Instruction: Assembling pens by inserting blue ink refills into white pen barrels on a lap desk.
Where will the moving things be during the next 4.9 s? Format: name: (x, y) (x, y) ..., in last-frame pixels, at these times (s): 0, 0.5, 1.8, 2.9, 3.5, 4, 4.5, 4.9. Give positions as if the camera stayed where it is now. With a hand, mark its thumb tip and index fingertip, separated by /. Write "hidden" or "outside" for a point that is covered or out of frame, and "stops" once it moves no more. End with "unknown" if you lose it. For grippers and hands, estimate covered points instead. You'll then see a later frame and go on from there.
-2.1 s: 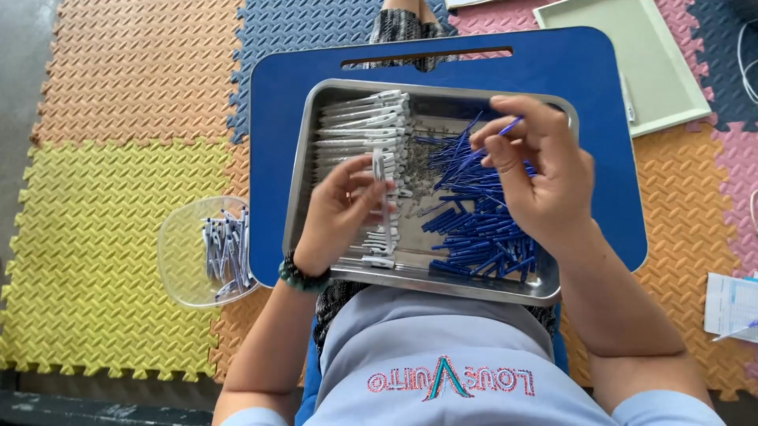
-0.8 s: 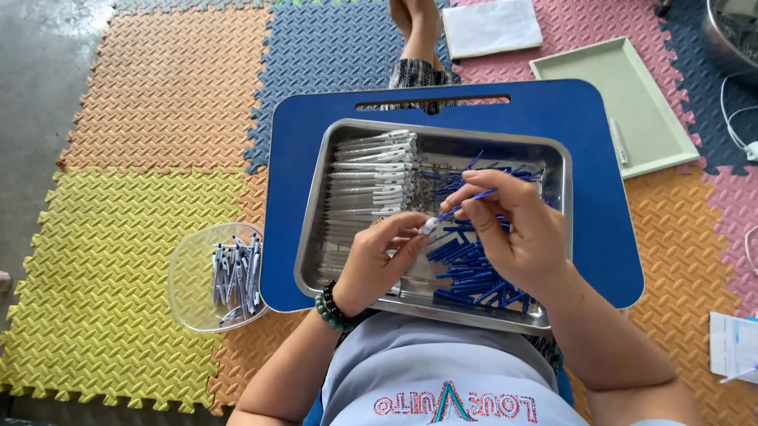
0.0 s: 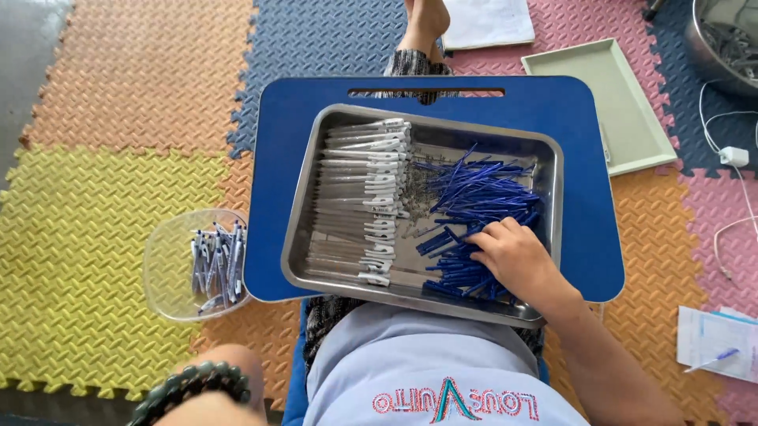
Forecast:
short blue pen plunger: hidden hidden (449, 226) (456, 224) (455, 226) (449, 230) (461, 219) (463, 219)
left hand: (329, 401)/(323, 395) (254, 419)/(254, 418) (280, 419)/outside (432, 257)/(440, 230) (432, 260)/(439, 237) (429, 253)/(435, 230) (426, 254)/(433, 241) (425, 254)/(432, 240)
right hand: (472, 251)/(473, 237) (451, 260)/(454, 246) (462, 229)/(455, 222) (450, 225)/(451, 211) (448, 235)/(455, 211) (456, 225)/(451, 219) (473, 211)/(467, 209) (467, 213)/(463, 217)

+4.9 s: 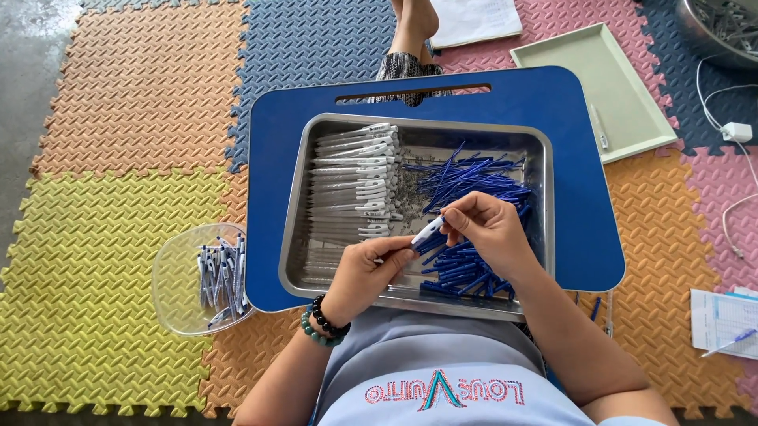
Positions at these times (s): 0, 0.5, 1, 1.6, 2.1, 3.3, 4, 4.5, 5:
white and clear pen barrel: hidden hidden hidden hidden (349, 279) (409, 254) (403, 263) (404, 254) (406, 250)
left hand: (409, 253)/(415, 240) (406, 250)/(410, 237) (400, 252)/(406, 240) (201, 259)/(190, 244) (359, 280)/(358, 279) (414, 265)/(411, 231) (416, 268)/(420, 238) (411, 264)/(412, 234) (413, 262)/(412, 229)
right hand: (447, 210)/(444, 215) (443, 207)/(438, 217) (439, 212)/(431, 210) (417, 227)/(417, 227) (413, 233)/(422, 228) (419, 237)/(414, 228) (428, 245)/(423, 238) (481, 218)/(481, 205) (481, 231)/(485, 228)

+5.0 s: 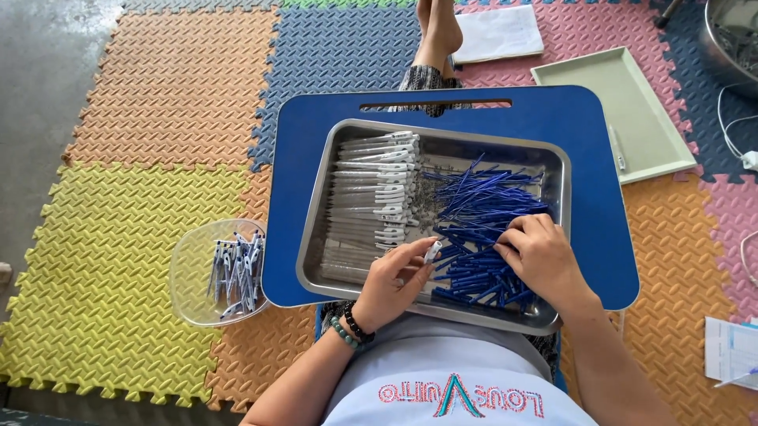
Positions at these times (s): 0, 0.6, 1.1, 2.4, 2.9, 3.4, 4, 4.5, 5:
white and clear pen barrel: (425, 257) (422, 255) (427, 262) (418, 247) (423, 252) (426, 249) (426, 245) (425, 247) (305, 221)
left hand: (431, 269)/(433, 236) (427, 263)/(430, 235) (429, 267)/(436, 243) (422, 257)/(423, 228) (425, 261)/(427, 232) (425, 259)/(428, 236) (423, 255)/(428, 242) (421, 256)/(427, 246) (307, 231)/(304, 217)
right hand: (499, 244)/(504, 242) (489, 231)/(489, 230) (466, 216)/(475, 198) (454, 234)/(448, 221) (441, 229)/(440, 202) (442, 229)/(440, 214) (452, 210)/(444, 212) (451, 216)/(441, 215) (421, 248)/(425, 248)

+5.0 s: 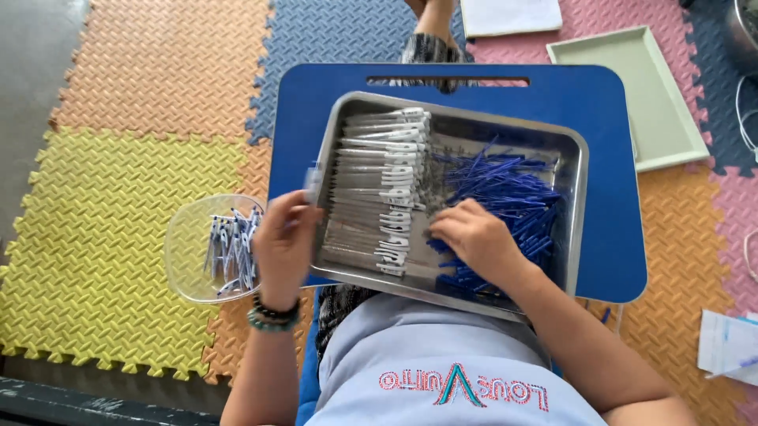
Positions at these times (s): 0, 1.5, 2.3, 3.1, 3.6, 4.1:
white and clear pen barrel: hidden (384, 245) (417, 247) (413, 249) (409, 240) (408, 242)
left hand: (310, 210)/(307, 194) (396, 253)/(398, 239) (433, 246)/(432, 234) (430, 247)/(430, 232) (426, 240)/(425, 221) (422, 242)/(424, 222)
right hand: (429, 231)/(432, 230) (441, 230)/(434, 225) (450, 237)/(450, 231) (444, 243)/(439, 238) (472, 271)/(478, 244) (503, 216)/(504, 213)

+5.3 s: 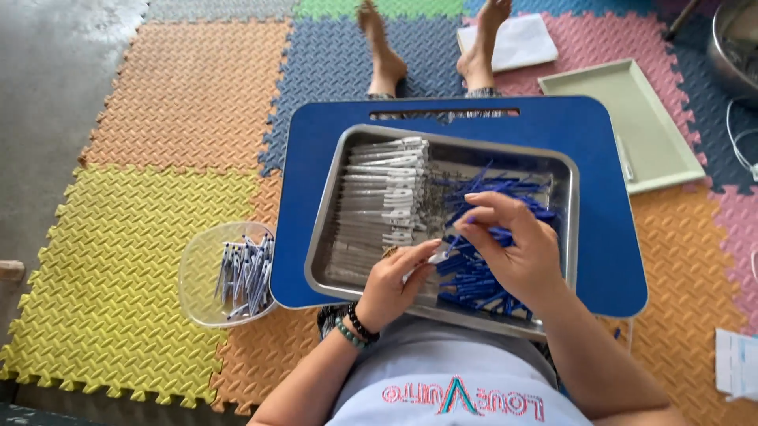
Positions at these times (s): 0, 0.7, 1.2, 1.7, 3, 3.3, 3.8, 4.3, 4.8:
white and clear pen barrel: (424, 264) (414, 252) (416, 255) (422, 274) (423, 273) (424, 270) (427, 267) (437, 256) (447, 250)
short blue pen plunger: hidden hidden hidden (447, 258) (452, 249) (449, 249) (452, 248) (477, 226) (488, 225)
left hand: (432, 266)/(438, 242) (421, 255)/(421, 234) (424, 259)/(423, 233) (436, 272)/(443, 252) (435, 275)/(447, 256) (434, 270)/(441, 255) (435, 267)/(440, 251) (434, 265)/(442, 249) (440, 264)/(447, 247)
right hand: (462, 225)/(466, 196) (473, 267)/(473, 259) (480, 273)/(481, 272) (457, 262)/(445, 253) (453, 262)/(444, 235) (454, 261)/(444, 227) (446, 256)/(442, 221) (479, 227)/(474, 213) (497, 220)/(497, 213)

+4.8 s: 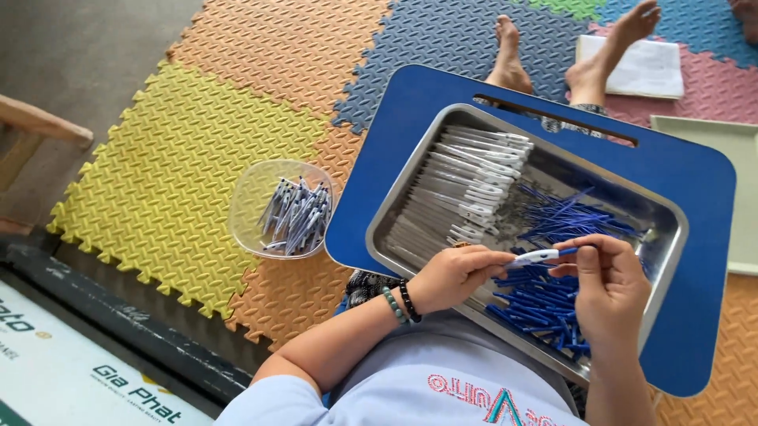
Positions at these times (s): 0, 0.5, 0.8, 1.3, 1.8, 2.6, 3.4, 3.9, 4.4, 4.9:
white and clear pen barrel: (512, 262) (507, 260) (510, 261) (509, 266) (499, 238) (502, 242) (430, 187) (297, 199) hidden hidden
left hand: (498, 272)/(512, 258) (494, 269)/(509, 256) (495, 269)/(510, 257) (496, 271)/(510, 261) (484, 243)/(500, 235) (493, 241)/(503, 239) (417, 198)/(432, 188) (308, 198)/(312, 184) (443, 275)/(444, 266) (443, 284)/(440, 273)
right hand: (580, 249)/(582, 242) (569, 254)/(563, 247) (564, 261)/(561, 253) (563, 269)/(559, 256) (559, 246)/(550, 238) (556, 250)/(547, 247) (549, 236)/(549, 224) (503, 253)/(506, 261) (502, 247)/(510, 251) (537, 233)/(532, 226)

